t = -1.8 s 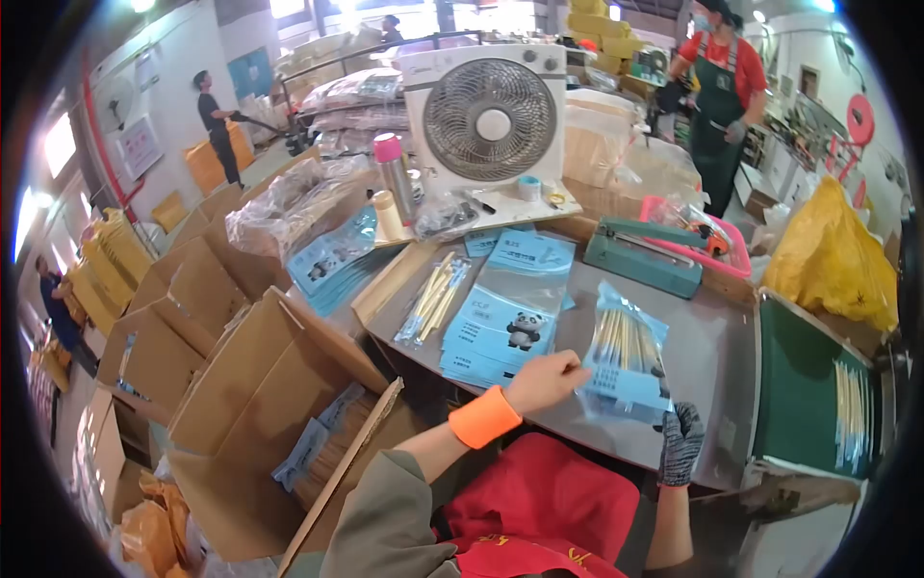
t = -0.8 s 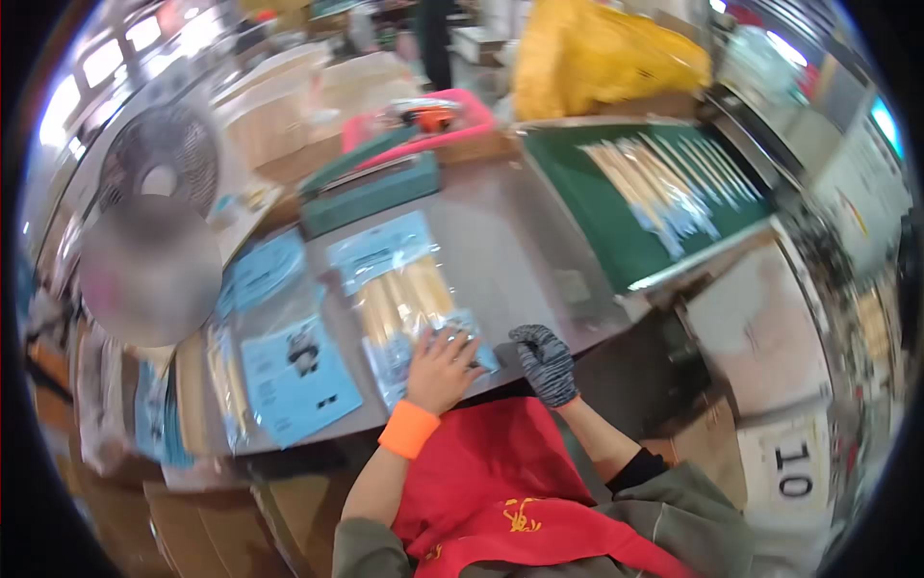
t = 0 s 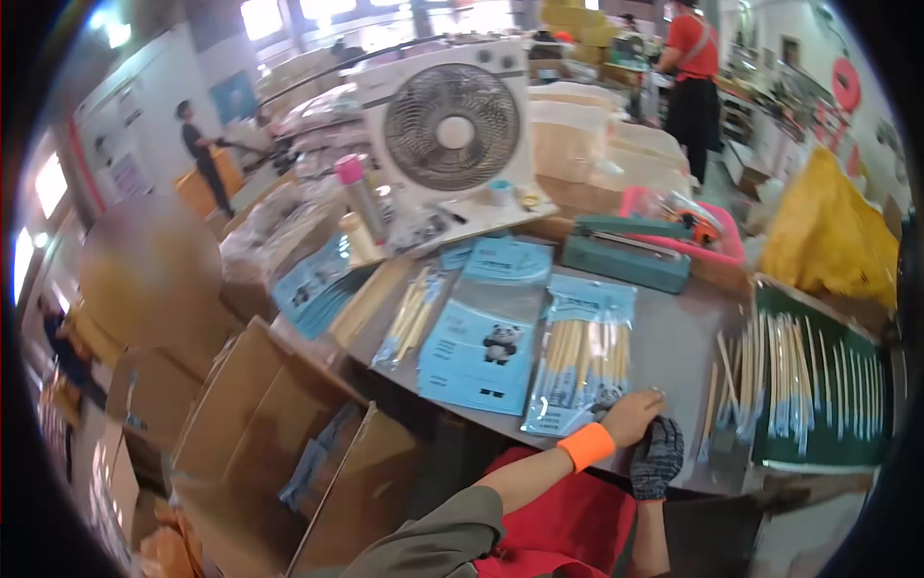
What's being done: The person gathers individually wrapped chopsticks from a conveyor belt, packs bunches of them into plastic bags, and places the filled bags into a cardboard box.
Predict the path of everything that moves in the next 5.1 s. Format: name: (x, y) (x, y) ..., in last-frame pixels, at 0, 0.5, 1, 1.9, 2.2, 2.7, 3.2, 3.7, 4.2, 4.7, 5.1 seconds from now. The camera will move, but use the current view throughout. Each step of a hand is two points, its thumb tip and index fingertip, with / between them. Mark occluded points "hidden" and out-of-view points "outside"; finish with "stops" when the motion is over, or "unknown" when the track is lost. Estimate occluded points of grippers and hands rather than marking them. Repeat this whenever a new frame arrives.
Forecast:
bunch of wrapped chopsticks: (758, 379) (758, 379) (758, 379) (758, 379) (727, 365) (653, 382) (659, 386) (682, 392) (688, 411) (684, 411) (668, 391)
left hand: (651, 418)/(662, 404) (645, 421)/(658, 409) (645, 420)/(659, 408) (686, 421)/(694, 394) (720, 390)/(715, 364) (657, 392)/(641, 357) (659, 395)/(649, 363) (663, 404)/(655, 369) stops
right hand: (649, 436)/(658, 424) (647, 440)/(654, 425) (648, 441)/(654, 425) (718, 461)/(744, 452) (717, 409)/(734, 395) (669, 425)/(678, 413) (691, 403)/(696, 391) (678, 426)/(687, 409) (687, 432)/(693, 418) (675, 434)/(690, 416) (679, 433)/(686, 415)

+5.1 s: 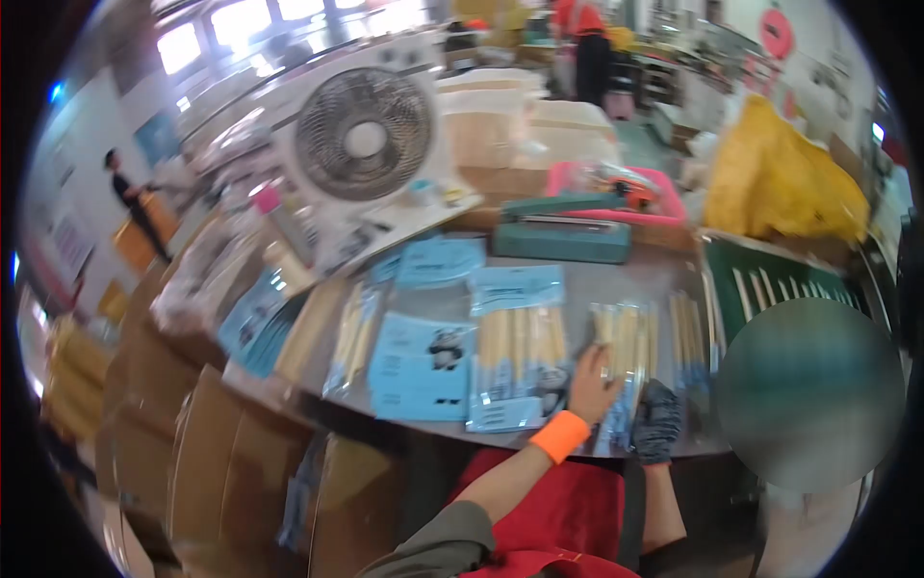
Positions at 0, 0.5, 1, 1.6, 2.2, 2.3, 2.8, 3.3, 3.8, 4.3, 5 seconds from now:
blue panda plastic bag: (427, 329) (427, 329) (427, 329) (427, 329) (427, 329) (427, 329) (427, 329) (427, 329) (427, 329) (433, 306) (621, 381)
bunch of wrapped chopsticks: (622, 368) (631, 362) (647, 365) (644, 361) (631, 369) (630, 369) (582, 463) (568, 493) (545, 504) (559, 505) (585, 512)
left hand: (621, 377)/(606, 347) (631, 378)/(613, 343) (630, 375)/(616, 339) (630, 374)/(614, 339) (610, 349)/(585, 329) (606, 344)/(592, 337) (580, 472)/(570, 438) (587, 495)/(568, 458) (424, 360)/(422, 349) (427, 336)/(424, 334) (592, 442)/(593, 441)
right hand: (645, 406)/(649, 386) (640, 404)/(646, 389) (778, 328)/(790, 312) (811, 322)/(815, 322) (679, 318)/(694, 320) (678, 311)/(692, 320) (582, 468)/(596, 445) (569, 467)/(574, 441) (572, 467)/(569, 449) (582, 473)/(579, 454) (590, 495)/(589, 476)

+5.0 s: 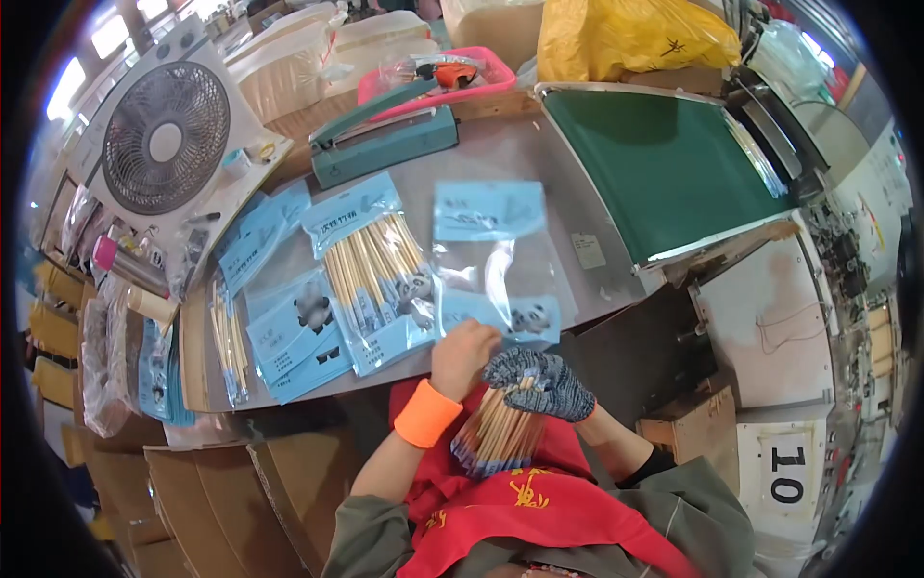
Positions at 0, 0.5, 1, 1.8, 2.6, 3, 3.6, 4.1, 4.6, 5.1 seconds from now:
filled blue panda bag: (371, 273) (371, 273) (371, 273) (371, 273) (371, 273) (417, 364) (220, 564) (275, 529) (273, 524) (270, 518)
blue panda plastic bag: (494, 263) (448, 267) (456, 292) (481, 335) (357, 269) (417, 338) (221, 545) (273, 525) (270, 521) (267, 514)
bunch of wrapped chopsticks: (505, 423) (488, 415) (488, 411) (480, 362) (354, 264) (397, 335) (194, 555) hidden hidden hidden
bunch of wrapped chopsticks: (756, 156) (756, 156) (756, 156) (756, 156) (756, 156) (756, 156) (756, 156) (756, 156) (756, 156) (542, 205)
left hand: (488, 338)/(488, 337) (468, 341)/(474, 331) (461, 425)/(466, 410) (433, 379)/(440, 375) (341, 341)/(341, 357) (347, 378)/(397, 363) outside (282, 481)/(280, 473) (243, 477)/(246, 482) (459, 265)/(449, 234)
right hand: (507, 399)/(495, 379) (475, 360)/(481, 346) (524, 442)/(528, 408) (528, 359)/(518, 342) (425, 305)/(429, 290) (470, 386)/(471, 366) outside/(277, 566) (279, 486)/(280, 488) (544, 344)/(540, 336) (577, 219)/(592, 201)

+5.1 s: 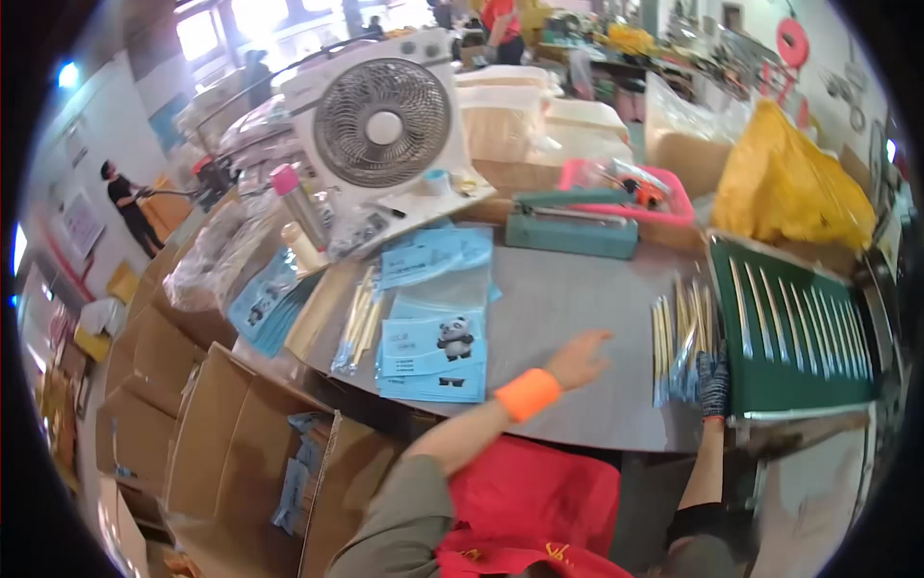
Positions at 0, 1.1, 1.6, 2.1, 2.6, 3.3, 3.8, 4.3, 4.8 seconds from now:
bunch of wrapped chopsticks: (684, 341) (577, 358) (582, 360) (584, 360) (580, 360) (580, 358) (582, 357) (597, 365) (598, 362)
left hand: (603, 364)/(606, 335) (570, 365)/(563, 339) (579, 371)/(570, 342) (576, 369)/(568, 341) (575, 367)/(565, 339) (573, 365)/(563, 336) (571, 367)/(564, 341) (580, 373)/(567, 340) (580, 377)/(572, 346)
right hand: (701, 363)/(718, 351) (588, 390)/(602, 367) (663, 380)/(674, 359) (610, 399)/(616, 376) (662, 369)/(676, 357) (601, 404)/(612, 377) (598, 404)/(609, 381) (674, 365)/(689, 348) (739, 344)/(749, 323)

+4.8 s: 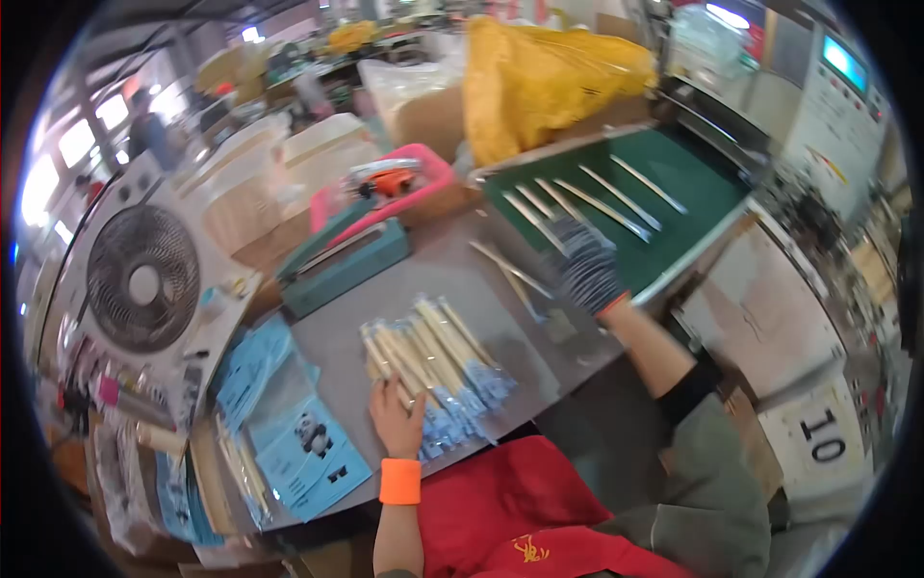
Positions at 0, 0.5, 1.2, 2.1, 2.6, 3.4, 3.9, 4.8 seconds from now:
blue panda plastic bag: (284, 412) (284, 412) (284, 412) (284, 412) (334, 404) (441, 436) (450, 438) (415, 390)
bunch of wrapped chopsticks: (433, 373) (443, 363) (436, 369) (495, 499) (494, 496) (483, 471) (485, 487) (427, 414)
left hand: (426, 398)/(399, 377) (422, 392)/(390, 373) (403, 357)/(408, 357) (344, 476)/(337, 469) (386, 450)/(386, 446) (473, 519)/(473, 505) (423, 513)/(403, 506) unknown
right hand: (552, 268)/(550, 240) (578, 220)/(575, 212) (412, 355)/(422, 336) (455, 487)/(443, 474) (464, 495)/(453, 487) (496, 512)/(488, 489) (499, 493)/(499, 482) unknown

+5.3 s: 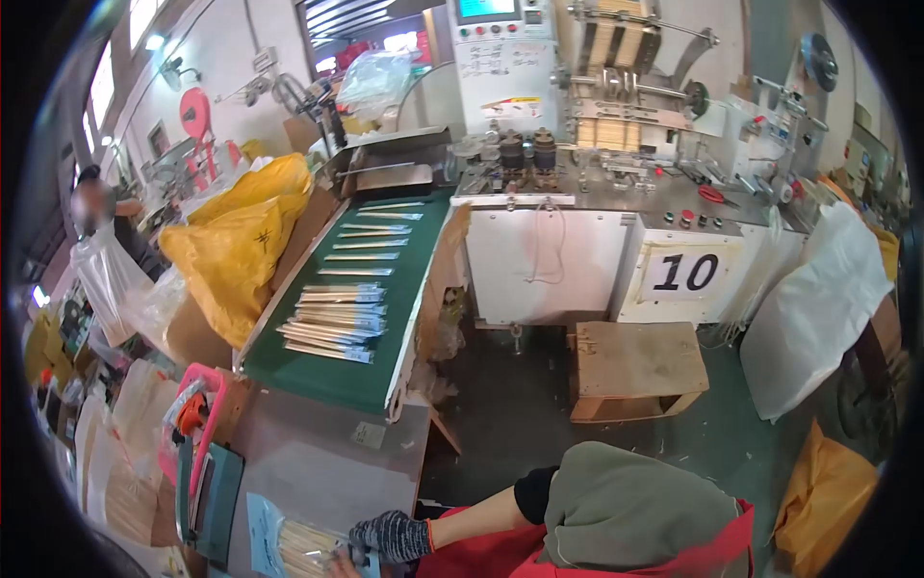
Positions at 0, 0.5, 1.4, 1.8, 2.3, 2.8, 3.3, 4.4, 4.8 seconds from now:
blue panda plastic bag: (303, 546) (314, 569) stops
bunch of wrapped chopsticks: (313, 551) (320, 572) stops
bunch of wrapped chopsticks: (335, 321) (335, 321) (311, 450) (273, 487) (286, 569) (294, 563) (286, 547) (288, 570) (293, 566)
left hand: (378, 564)/(346, 554) outside outside (316, 481)/(293, 488) (312, 550)/(295, 553) (317, 536)/(298, 541) (334, 530)/(298, 533) (327, 534)/(298, 540) unknown
right hand: (376, 553)/(362, 543) (381, 552)/(364, 546) (367, 430)/(359, 408) (339, 487)/(317, 467) (326, 503)/(313, 494) (351, 521)/(330, 512) (334, 446)/(327, 427) unknown

